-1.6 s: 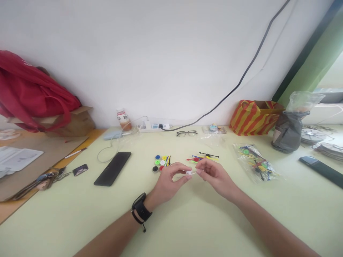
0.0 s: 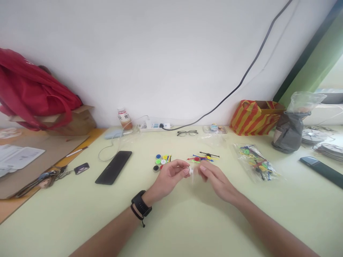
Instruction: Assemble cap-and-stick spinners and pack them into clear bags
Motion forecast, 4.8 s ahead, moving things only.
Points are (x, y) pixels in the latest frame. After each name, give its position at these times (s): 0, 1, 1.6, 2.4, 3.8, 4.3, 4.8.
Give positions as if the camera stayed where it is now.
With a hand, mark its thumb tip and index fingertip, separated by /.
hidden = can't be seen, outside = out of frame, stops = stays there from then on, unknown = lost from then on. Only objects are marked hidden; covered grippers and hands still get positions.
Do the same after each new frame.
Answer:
white cap-and-stick spinner: (192, 172) (191, 185) (192, 184) (192, 175) stops
red cap-and-stick spinner: (197, 159) (197, 159) (197, 159) (197, 159) (190, 172) stops
green cap-and-stick spinner: (196, 163) (196, 163) (196, 163) (202, 164) (202, 177) stops
left hand: (190, 171)/(190, 168) (194, 185)/(193, 179) (196, 187)/(194, 187) (191, 178)/(193, 168) (192, 181)/(195, 168) stops
right hand: (202, 167)/(202, 175) (194, 185)/(194, 189) (193, 185)/(194, 189) (204, 162)/(201, 153) unknown

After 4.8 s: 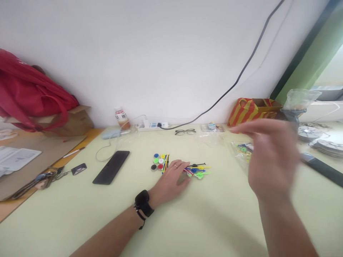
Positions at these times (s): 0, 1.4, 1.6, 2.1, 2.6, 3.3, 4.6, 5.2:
small clear plastic bag: (211, 138) (211, 139) (208, 141) (188, 139) (187, 140) (184, 143) (186, 145) (188, 139)
left hand: (189, 179)/(193, 165) (188, 178)/(195, 166) (187, 177)/(194, 166) (182, 127)/(183, 130) (181, 146)/(181, 145) (178, 147)/(178, 143) (180, 142)/(182, 140) (183, 146)/(182, 143)
right hand: (234, 139)/(225, 130) (210, 150)/(211, 145) (211, 147)/(212, 141) (200, 131)/(197, 133) (192, 127)/(191, 126) (195, 129)/(196, 125) (196, 127)/(195, 126) (193, 131)/(193, 129)

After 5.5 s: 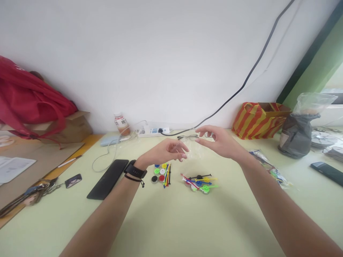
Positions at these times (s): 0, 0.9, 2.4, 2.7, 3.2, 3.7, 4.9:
black cap-and-stick spinner: (199, 176) (199, 176) (199, 176) (199, 176) (199, 176) (199, 176) (190, 152)
small clear plastic bag: (192, 148) (193, 151) (192, 152) (189, 153) (166, 142) (171, 146) (189, 148)
left hand: (188, 157)/(190, 153) (191, 155)/(203, 145) (185, 168)/(196, 146) (186, 170)/(199, 149) (162, 157)/(165, 135) (168, 164)/(171, 145) (183, 164)/(194, 154)
right hand: (196, 140)/(196, 135) (205, 165)/(190, 156) (206, 172)/(186, 158) (203, 173)/(185, 162) (198, 165)/(195, 166) (207, 177)/(209, 178) (204, 134)/(200, 139)

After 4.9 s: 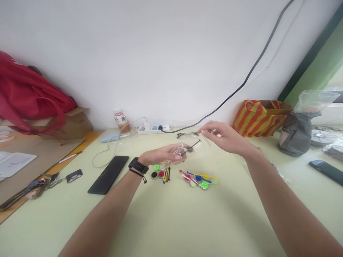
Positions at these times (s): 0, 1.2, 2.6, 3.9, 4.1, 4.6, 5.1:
black cap-and-stick spinner: (190, 149) (176, 143) (182, 154) (186, 154) (187, 152) (192, 155) (193, 154)
yellow cap-and-stick spinner: (206, 176) (206, 176) (210, 125) (193, 154) (193, 152) (195, 154) (198, 154)
small clear plastic bag: (189, 145) (182, 139) (188, 146) (191, 144) (190, 142) (192, 144) (193, 144)
left hand: (183, 160)/(194, 150) (182, 146)/(182, 142) (188, 152)/(189, 147) (191, 154)/(195, 146) (191, 156)/(194, 142) (197, 164)/(198, 156) (196, 168)/(199, 152)
right hand: (204, 131)/(200, 136) (209, 176)/(198, 173) (219, 121)/(221, 121) (203, 134)/(199, 122) (205, 136)/(197, 125) (204, 140)/(194, 137) (205, 139)/(200, 141)

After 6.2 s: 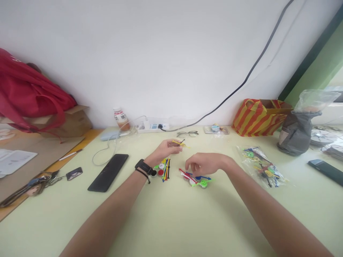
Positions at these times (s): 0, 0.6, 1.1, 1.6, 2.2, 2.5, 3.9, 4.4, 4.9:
black cap-and-stick spinner: (177, 143) (183, 150) (189, 153) hidden hidden hidden hidden hidden hidden
yellow cap-and-stick spinner: (182, 145) (187, 151) (193, 155) (194, 155) (194, 157) (178, 144) (190, 155) (192, 159) (186, 143)
blue cap-and-stick spinner: (198, 178) (199, 136) (196, 138) (188, 152) (189, 154) (180, 143) (185, 153) (187, 157) (179, 143)
red cap-and-stick spinner: (187, 176) (187, 176) (187, 176) (187, 176) (187, 176) (187, 176) (206, 133) (198, 156) (180, 136)
small clear plastic bag: (181, 136) (186, 142) (190, 144) (190, 145) (191, 145) (181, 135) (188, 143) (192, 149) (181, 130)
left hand: (185, 149)/(183, 144) (190, 156)/(190, 149) (195, 162)/(196, 153) (196, 162)/(197, 154) (195, 163)/(197, 151) (187, 147)/(184, 141) (192, 161)/(193, 152) (193, 166)/(196, 157) (190, 148)/(188, 138)
right hand: (197, 175)/(188, 174) (206, 132)/(206, 132) (205, 134)/(201, 136) (200, 137)/(197, 142) (198, 138)/(198, 144) (203, 149)/(197, 149) (215, 126)/(209, 127) (204, 147)/(200, 148) (208, 125)/(207, 125)

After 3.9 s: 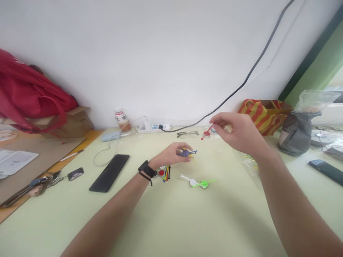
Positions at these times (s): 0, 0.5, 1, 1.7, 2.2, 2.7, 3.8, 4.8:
white cap-and-stick spinner: (193, 183) (193, 183) (193, 183) (191, 181) (202, 133) (192, 136) (189, 144) (179, 150)
yellow cap-and-stick spinner: (190, 156) (193, 159) (187, 143) (186, 154) hidden hidden hidden hidden
blue cap-and-stick spinner: (186, 153) (187, 157) (180, 143) (181, 153) (184, 157) (188, 162) (188, 161) (181, 157)
red cap-and-stick spinner: (207, 133) (199, 156) (181, 136) (191, 153) (192, 156) (194, 160) (192, 159) (186, 154)
small clear plastic bag: (189, 143) (192, 149) (181, 130) (188, 144) (191, 147) (190, 151) (188, 152) (185, 146)
left hand: (193, 161)/(194, 152) (194, 166)/(196, 157) (190, 149)/(188, 139) (193, 162)/(195, 153) (196, 160)/(194, 151) (196, 157)/(196, 139) (186, 146)/(187, 149) (183, 139)/(183, 135)
right hand: (216, 127)/(210, 127) (204, 147)/(201, 149) (209, 125)/(207, 125) (193, 182)/(191, 185) (202, 128)/(203, 132) (198, 136)/(198, 139) (197, 144)/(194, 146) (197, 142)/(197, 146)

